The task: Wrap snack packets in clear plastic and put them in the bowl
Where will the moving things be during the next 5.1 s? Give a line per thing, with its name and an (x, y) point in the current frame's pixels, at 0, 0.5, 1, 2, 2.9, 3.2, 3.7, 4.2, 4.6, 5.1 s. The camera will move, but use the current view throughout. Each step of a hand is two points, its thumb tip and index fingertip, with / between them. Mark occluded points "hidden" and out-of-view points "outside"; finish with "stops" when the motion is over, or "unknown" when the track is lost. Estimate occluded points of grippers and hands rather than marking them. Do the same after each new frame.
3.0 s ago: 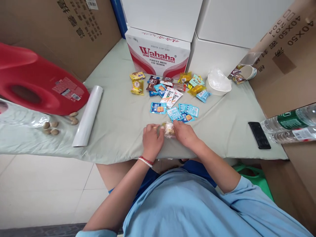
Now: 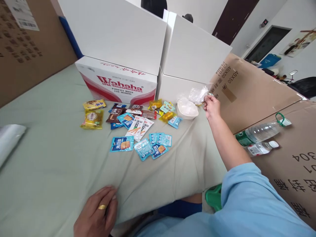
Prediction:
clear plastic wrap sheet: (197, 95) (140, 179) (116, 201) (136, 194) (149, 198) (155, 200) (170, 191) (143, 186) (144, 186) (155, 182)
small crumpled piece of clear plastic: (200, 95) (161, 169) (186, 106) stops
left hand: (112, 197)/(116, 191) (138, 181)/(139, 179) (111, 219)/(108, 212) (119, 220)/(118, 209) (133, 206)/(127, 209) (146, 219)/(150, 219) (144, 174)/(145, 178) (105, 182)/(99, 171) (124, 181)/(125, 166) (130, 197)/(124, 168)
right hand: (203, 96)/(204, 98) (157, 172)/(159, 171) (195, 108)/(193, 105) (151, 176)/(153, 174) (166, 173)/(165, 165) (155, 194)/(149, 201) (186, 180)/(185, 182) (180, 170)/(174, 169) (169, 180)/(161, 172) (169, 119)/(163, 113)

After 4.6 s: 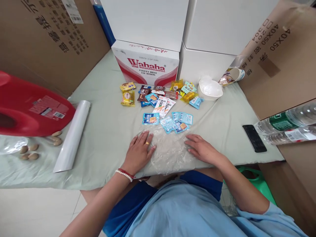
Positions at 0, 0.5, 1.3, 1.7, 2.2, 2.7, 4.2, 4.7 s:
clear plastic wrap sheet: (169, 151) (177, 151) (177, 153) (173, 153) (176, 154) (172, 156) (173, 152) (170, 149)
golden yellow snack packet: (189, 97) (187, 97) (172, 145) stops
slim yellow and dark snack packet: (182, 93) (182, 93) (182, 93) (180, 93) (182, 132) (169, 144) (174, 142) (174, 142)
left hand: (154, 146)/(154, 135) (159, 158)/(154, 137) (158, 165)/(154, 137) (157, 165)/(154, 137) (158, 163)/(154, 136) (157, 162)/(154, 136) (143, 170)/(162, 152) (151, 153)/(151, 154)
right hand: (190, 150)/(183, 144) (191, 99)/(184, 94) (168, 125)/(168, 116) (181, 97)/(181, 96) (187, 134)/(184, 131) (172, 150)/(166, 138) (185, 164)/(182, 148) (187, 136)/(185, 136)

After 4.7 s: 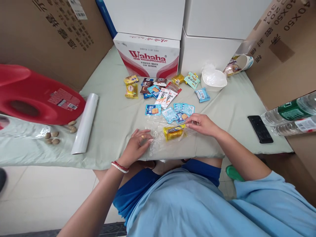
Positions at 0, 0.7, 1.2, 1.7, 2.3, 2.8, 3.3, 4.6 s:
clear plastic wrap sheet: (170, 137) (172, 132) (172, 131) (176, 130) (177, 130) (170, 132) (172, 132) (172, 129)
left hand: (152, 140)/(153, 141) (163, 134)/(165, 120) (158, 125)/(157, 129) (174, 133)/(178, 130) (173, 132)/(176, 130) (169, 131)/(171, 132) unknown
right hand: (186, 125)/(185, 125) (179, 131)/(176, 126) (176, 128)/(176, 131) (178, 126)/(179, 129) (173, 112)/(173, 112) (177, 133)/(169, 130) (176, 136)/(168, 138) (179, 122)/(179, 125)

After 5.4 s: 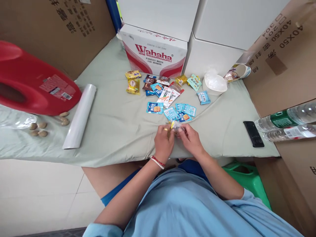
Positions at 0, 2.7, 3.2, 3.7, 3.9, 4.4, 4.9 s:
round white paper bowl: hidden (125, 71) (159, 116) (160, 114) (157, 117) (158, 121) (170, 127)
wad of clear plastic wrap: hidden (126, 71) (155, 119) (216, 71) (212, 80) (212, 79) (216, 78)
left hand: (173, 129)/(174, 125) (126, 85)/(128, 87) (156, 129)/(160, 126) (154, 123)/(158, 123) (152, 126)/(155, 125) (152, 131)/(155, 129) (163, 134)/(168, 134)
right hand: (179, 129)/(178, 129) (213, 117)/(208, 116) (159, 122)/(156, 116) (212, 78)/(214, 78) (215, 80)/(218, 79) (210, 82)/(216, 80) (186, 136)/(180, 131)

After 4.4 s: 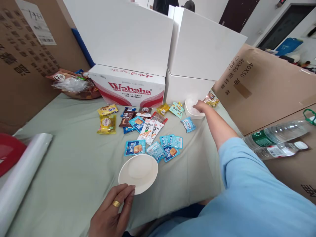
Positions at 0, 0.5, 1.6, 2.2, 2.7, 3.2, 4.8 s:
round white paper bowl: (138, 174) (154, 184) hidden hidden hidden hidden hidden
translucent pink plastic bowl: (80, 90) (80, 90) (80, 90) (76, 94) (77, 137) (153, 182) (156, 111)
bunch of assorted snack packets: (77, 79) (77, 79) (77, 79) (73, 83) (82, 125) (155, 160) (161, 117)
crumpled clear plastic wrap: (72, 84) (72, 84) (72, 84) (60, 89) (47, 143) (134, 191) (210, 155)
left hand: (130, 195)/(135, 189) (145, 201)/(151, 197) (91, 139)/(94, 143) (94, 103)/(91, 98) (81, 162)/(82, 158) (144, 218)/(152, 211) (137, 113)/(139, 118)
right hand: (192, 107)/(197, 105) (175, 190)/(167, 182) (204, 177)/(199, 163) unknown

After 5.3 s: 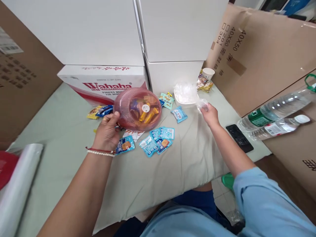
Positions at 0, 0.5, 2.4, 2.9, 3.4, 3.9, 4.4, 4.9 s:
translucent pink plastic bowl: (138, 109) (141, 114) (220, 99) stops
bunch of assorted snack packets: (144, 113) (149, 118) (136, 118) stops
crumpled clear plastic wrap: (202, 104) (185, 95) stops
folded clear plastic sheet: hidden hidden (202, 96) (149, 183) (143, 184) (146, 188) (160, 187) (162, 175)
left hand: (119, 109)/(113, 118) (123, 118)/(116, 121) (120, 200)/(123, 193) (139, 188)/(147, 183) (130, 198)/(135, 193) (133, 193)/(136, 193) (142, 184)/(142, 182) (144, 179)/(146, 180)
right hand: (200, 108)/(200, 107) (179, 101)/(182, 102) (204, 98)/(203, 98) (155, 176)/(155, 170) (154, 181)/(158, 177) (154, 189)/(155, 182) (168, 164)/(169, 159) (165, 177)/(169, 171)

